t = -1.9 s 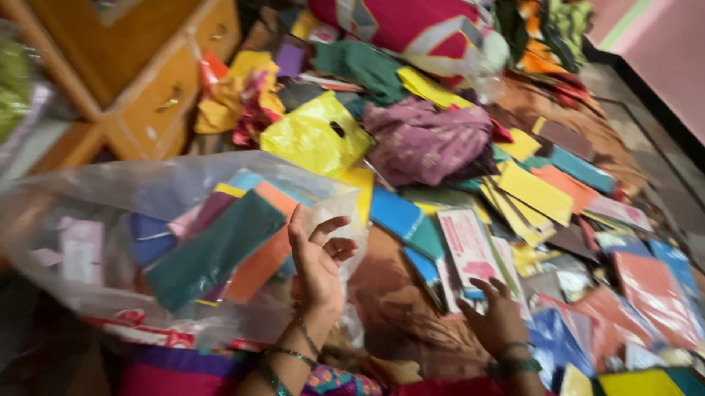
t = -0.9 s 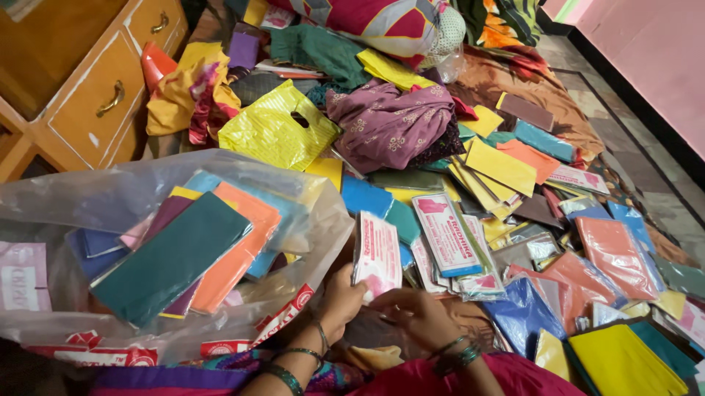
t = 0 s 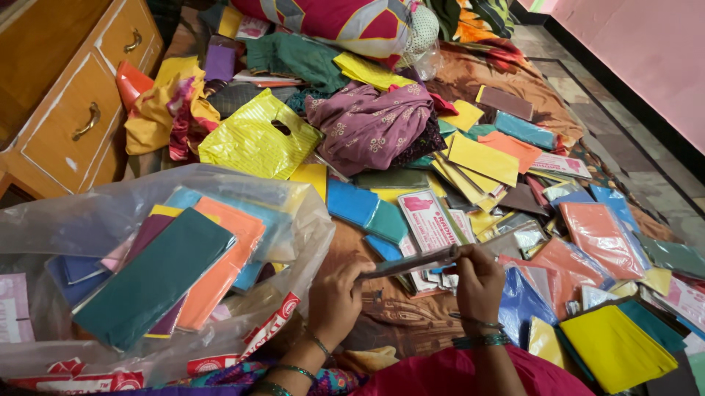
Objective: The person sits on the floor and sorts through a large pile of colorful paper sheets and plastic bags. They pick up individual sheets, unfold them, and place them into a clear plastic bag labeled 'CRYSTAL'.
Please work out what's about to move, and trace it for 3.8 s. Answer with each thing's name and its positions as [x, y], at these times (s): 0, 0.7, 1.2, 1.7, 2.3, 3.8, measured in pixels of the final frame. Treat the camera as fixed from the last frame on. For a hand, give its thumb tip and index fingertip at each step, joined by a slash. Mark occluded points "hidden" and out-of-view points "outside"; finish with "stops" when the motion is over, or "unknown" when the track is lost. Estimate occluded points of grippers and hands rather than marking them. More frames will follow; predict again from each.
dark brown folded cloth: [410, 263] [396, 248] [394, 247] [396, 249] [406, 255] [507, 238]
clear plastic sleeve with white label card: [410, 264] [396, 248] [394, 247] [397, 249] [407, 255] [380, 265]
left hand: [355, 280]/[368, 267] [365, 275]/[327, 230] [348, 256]/[352, 251] [349, 256]/[355, 249] [366, 268]/[372, 257] [340, 267]/[334, 264]
right hand: [461, 251]/[451, 251] [458, 253]/[458, 244] [464, 254]/[458, 238] [453, 257]/[460, 237] [469, 249]/[477, 245] [561, 265]/[567, 257]

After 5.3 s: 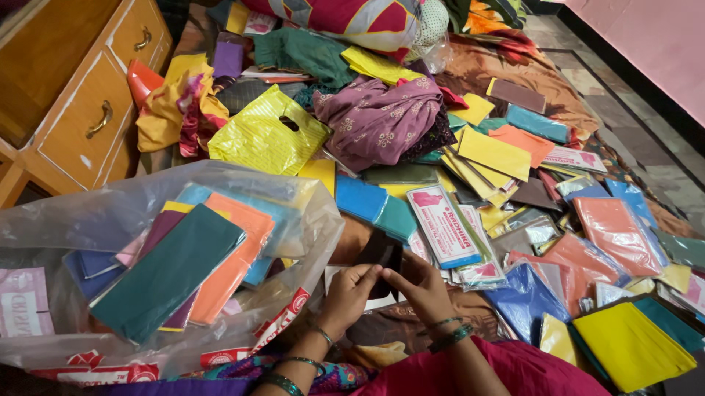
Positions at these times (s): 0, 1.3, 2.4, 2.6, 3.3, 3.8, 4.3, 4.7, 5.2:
dark brown folded cloth: [381, 259] [388, 254] [398, 252] [391, 257] [425, 278] [419, 279] [409, 280] [429, 257] [407, 257]
clear plastic sleeve with white label card: [363, 290] [363, 290] [363, 290] [363, 290] [379, 285] [361, 286] [347, 277] stops
left hand: [377, 266]/[378, 277] [344, 236]/[353, 251] [350, 254]/[352, 241] [350, 258]/[358, 248] [380, 279]/[377, 268] [395, 286]/[392, 264] [387, 272]/[375, 277] [376, 271]/[378, 274] [375, 271]/[376, 275]
right hand: [394, 271]/[395, 257] [425, 257]/[420, 248] [446, 254]/[453, 237] [415, 267]/[444, 215] [416, 281]/[429, 277] [408, 273]/[414, 277] [401, 275]/[397, 272] [420, 262]/[431, 246] [418, 271]/[416, 258]

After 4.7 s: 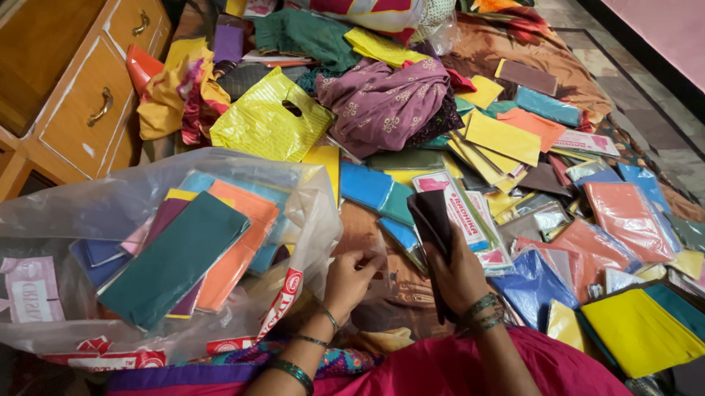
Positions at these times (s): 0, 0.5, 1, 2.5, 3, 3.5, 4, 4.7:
dark brown folded cloth: [436, 244] [414, 244] [412, 273] [395, 260] [386, 238] [405, 236] [384, 237] [376, 260]
clear plastic sleeve with white label card: [355, 266] [352, 264] [345, 279] [345, 212] [327, 189] [378, 197] [346, 195] [375, 260]
left hand: [382, 258]/[383, 261] [381, 258]/[382, 262] [386, 262]/[381, 263] [360, 231]/[361, 235] [353, 228]/[346, 231] [379, 238]/[355, 205] [362, 243]/[353, 228] [417, 290]/[415, 285]
right hand: [426, 249]/[438, 233] [424, 259]/[422, 245] [436, 282]/[416, 278] [408, 279]/[425, 226] [431, 262]/[428, 256] [431, 259]/[428, 254] [429, 261]/[430, 253] [426, 255]/[430, 252]

